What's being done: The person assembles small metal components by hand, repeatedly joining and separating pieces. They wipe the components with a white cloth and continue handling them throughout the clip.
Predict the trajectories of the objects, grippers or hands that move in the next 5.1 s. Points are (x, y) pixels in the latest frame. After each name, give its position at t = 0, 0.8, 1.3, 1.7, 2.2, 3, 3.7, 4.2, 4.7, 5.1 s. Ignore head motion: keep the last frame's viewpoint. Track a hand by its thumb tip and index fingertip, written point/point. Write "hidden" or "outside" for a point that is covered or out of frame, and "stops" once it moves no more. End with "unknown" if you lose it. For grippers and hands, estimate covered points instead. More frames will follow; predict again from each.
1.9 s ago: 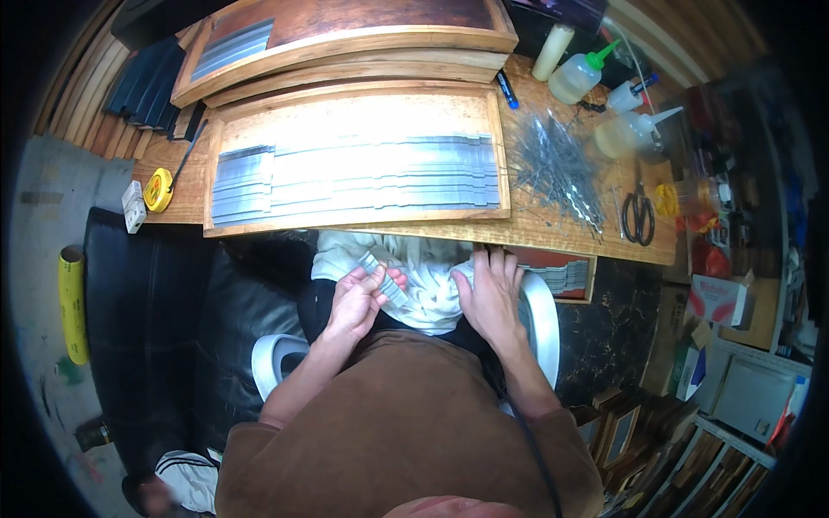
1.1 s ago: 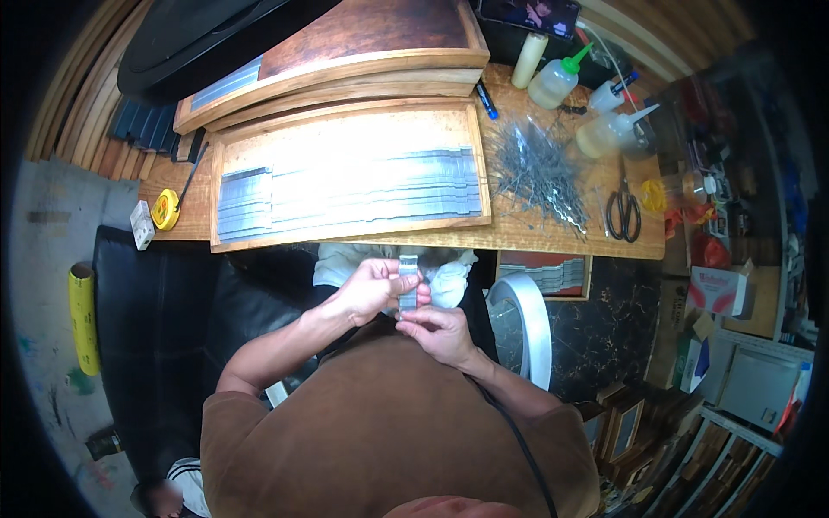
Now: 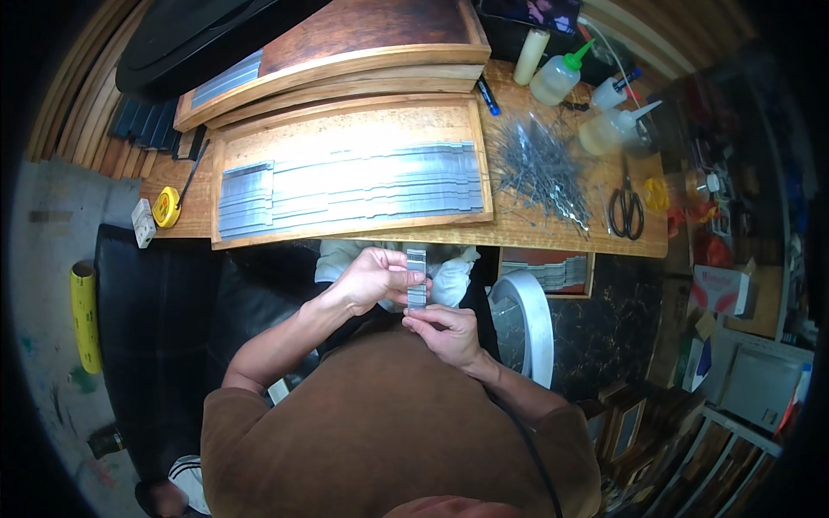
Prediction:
stack of small metal strips: (416, 280) (409, 288) (407, 290) (413, 296) (413, 291) (412, 295) (411, 299) (413, 281) stops
left hand: (419, 274)/(424, 272) (418, 282)/(420, 273) (414, 285)/(419, 269) (421, 290)/(426, 276) (421, 298)/(426, 291) (407, 237)/(416, 228) (422, 293)/(423, 297) (422, 270)/(427, 272) (416, 289)/(421, 286) (419, 292)/(424, 287)
right hand: (408, 321)/(409, 311) (478, 268)/(459, 263) (516, 248)/(473, 248) (501, 252)/(463, 246) (406, 283)/(406, 270) (404, 245)/(400, 227) (412, 272)/(409, 270) (414, 251)/(408, 259) (404, 277)/(403, 270) (406, 280)/(405, 273)

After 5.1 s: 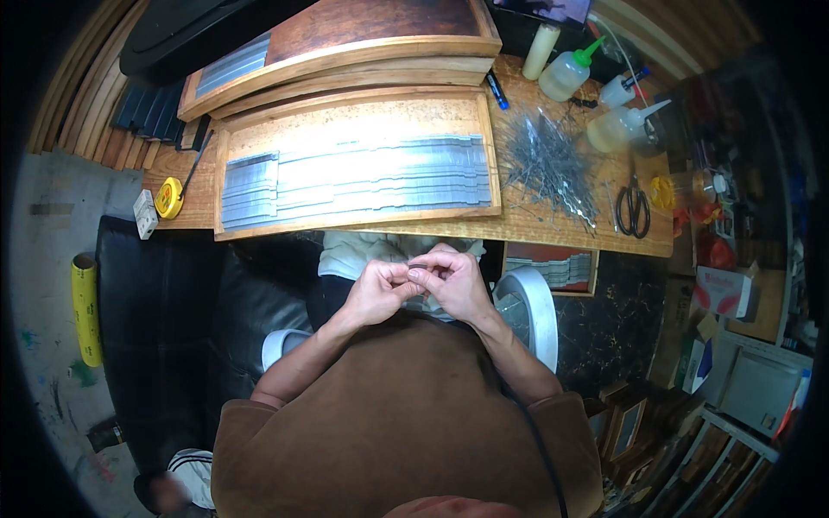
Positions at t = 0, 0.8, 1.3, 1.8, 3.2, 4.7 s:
stack of small metal strips: (416, 275) (418, 291) (418, 289) (420, 273) (413, 275) hidden
left hand: (424, 286)/(429, 281) (427, 289)/(428, 296) (427, 287)/(431, 290) (427, 267)/(433, 270) (422, 264)/(427, 268) (397, 281)/(404, 273)
right hand: (411, 273)/(410, 266) (414, 262)/(418, 274) (410, 273)/(411, 271) (421, 251)/(420, 265) (418, 247)/(410, 252) (394, 281)/(389, 267)

